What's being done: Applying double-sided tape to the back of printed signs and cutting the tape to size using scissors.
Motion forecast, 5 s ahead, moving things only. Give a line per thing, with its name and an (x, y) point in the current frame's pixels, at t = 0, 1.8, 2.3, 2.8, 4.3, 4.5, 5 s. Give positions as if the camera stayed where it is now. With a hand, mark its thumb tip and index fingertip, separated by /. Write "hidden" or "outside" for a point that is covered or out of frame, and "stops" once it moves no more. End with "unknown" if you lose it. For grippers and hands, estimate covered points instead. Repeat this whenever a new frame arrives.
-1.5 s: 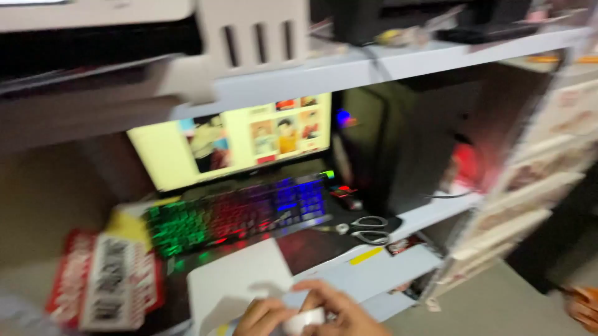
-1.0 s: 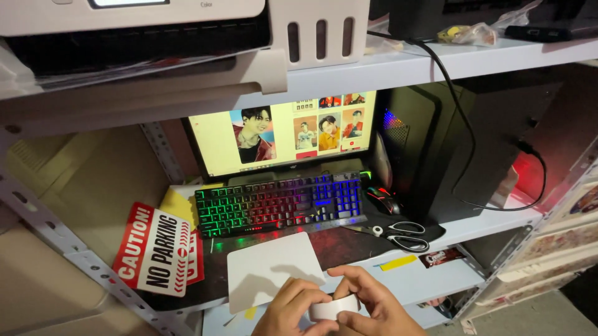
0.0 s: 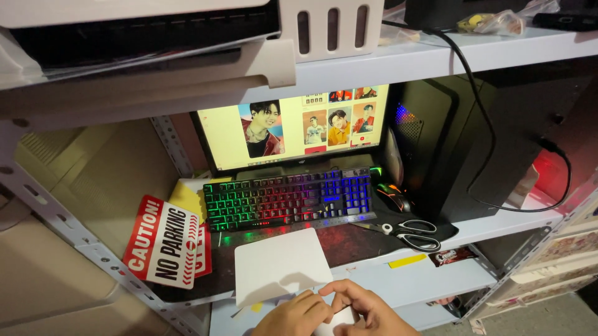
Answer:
white double-sided tape roll: (335, 322) outside (326, 249) (322, 250) (331, 229) (335, 236) (336, 249)
sign with blank white back: (281, 265) (281, 265) (281, 265) (281, 265) (292, 242) stops
left hand: (331, 327)/(322, 325) outside (244, 267)/(245, 268) (240, 259)/(241, 263) (263, 269)/(260, 259) (265, 272)/(264, 259) (256, 266)/(256, 268)
right hand: (333, 332)/(319, 292) outside (316, 251)/(321, 241) (322, 250)/(322, 249) (334, 220)/(329, 219) (339, 229)/(335, 227) (342, 251)/(343, 240)

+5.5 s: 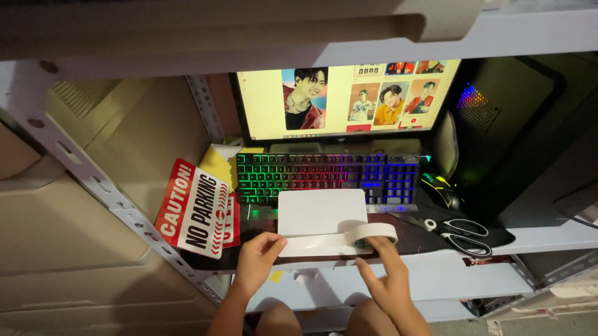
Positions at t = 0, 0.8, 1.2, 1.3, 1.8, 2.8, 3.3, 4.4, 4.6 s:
right hand: (360, 261)/(367, 239) (339, 246)/(349, 249) (340, 246)/(346, 244) stops

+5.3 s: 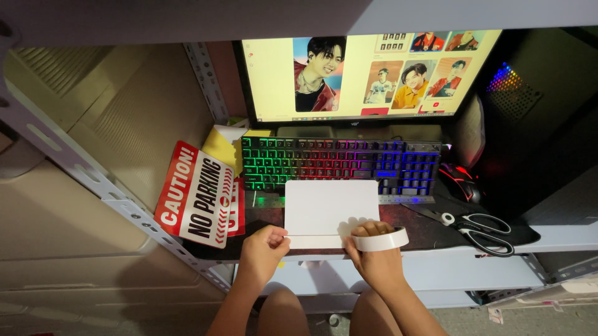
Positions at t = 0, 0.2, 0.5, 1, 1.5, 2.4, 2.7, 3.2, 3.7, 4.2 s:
white double-sided tape roll: (381, 240) (382, 240) (381, 240) (379, 239) (380, 239) (395, 234) (395, 225) (402, 224) (408, 225) (413, 227)
left hand: (286, 241)/(287, 237) (286, 242)/(286, 236) (286, 242)/(285, 234) (340, 270)/(334, 237) (319, 266)/(316, 238) (339, 262)/(342, 236) (351, 262)/(355, 239) (364, 261)/(365, 237) (372, 261)/(375, 246) (373, 263)/(378, 246)
right hand: (347, 238)/(354, 238) (347, 238)/(355, 240) (345, 240)/(355, 238) (344, 240)/(354, 237) (344, 240)/(354, 237) (383, 247)/(372, 222) (393, 250)/(382, 243) (402, 248)/(388, 233) (409, 247)/(394, 233) (414, 248)/(397, 236)

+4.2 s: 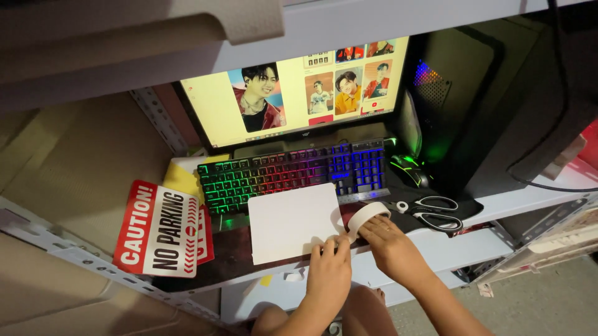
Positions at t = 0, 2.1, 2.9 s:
black and white scissors: (417, 210) (370, 287) (366, 281)
left hand: (341, 260)/(344, 243) (349, 224)/(355, 224) (348, 223)/(353, 227)
right hand: (373, 238)/(357, 230) (374, 305)/(394, 313) (370, 302)/(394, 307)

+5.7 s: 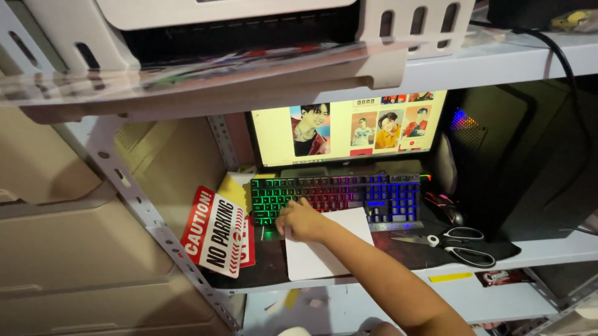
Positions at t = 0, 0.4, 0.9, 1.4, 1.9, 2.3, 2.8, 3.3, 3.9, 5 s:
white double-sided tape roll: hidden hidden (349, 282) (358, 274) (360, 260) (364, 258) (364, 258) (359, 257) (366, 255) (363, 249)
right hand: (288, 233)/(285, 235) (302, 218)/(286, 214) (369, 286)/(360, 293) (376, 287)/(367, 286) (371, 272)/(367, 263) (377, 262)/(367, 247) (376, 256)/(369, 253) (359, 263)/(360, 251) (374, 257)/(364, 244) (340, 263)/(340, 258)

